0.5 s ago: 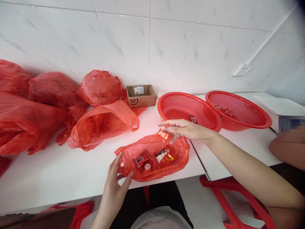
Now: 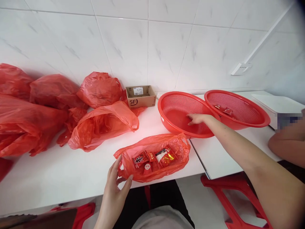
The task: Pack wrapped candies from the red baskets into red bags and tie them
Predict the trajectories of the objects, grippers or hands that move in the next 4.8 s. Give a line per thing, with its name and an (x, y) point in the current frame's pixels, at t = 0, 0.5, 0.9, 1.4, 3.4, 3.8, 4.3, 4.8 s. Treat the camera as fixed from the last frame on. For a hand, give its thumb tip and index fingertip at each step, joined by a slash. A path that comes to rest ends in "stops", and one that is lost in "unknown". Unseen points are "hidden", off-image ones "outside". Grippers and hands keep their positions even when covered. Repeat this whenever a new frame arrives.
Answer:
red plastic bag with candies: (153, 158) (153, 158) (153, 158) (151, 160) (166, 164) (147, 172) (142, 178) (138, 161)
red perforated plastic basket: (188, 114) (188, 114) (188, 114) (185, 117) (196, 119) stops
dark red and white candy packet: (185, 117) (179, 114) (143, 155) (143, 155) hidden hidden hidden hidden
left hand: (130, 173)/(121, 156) (131, 171)/(122, 155) (132, 172)/(123, 154) (134, 167)/(124, 151) unknown
right hand: (188, 124)/(185, 117) (183, 114)/(176, 108) (169, 130)/(161, 121) (181, 152)/(172, 144) (208, 112)/(203, 117) (172, 120)/(174, 124) (146, 128)/(135, 119) (150, 129)/(140, 123)

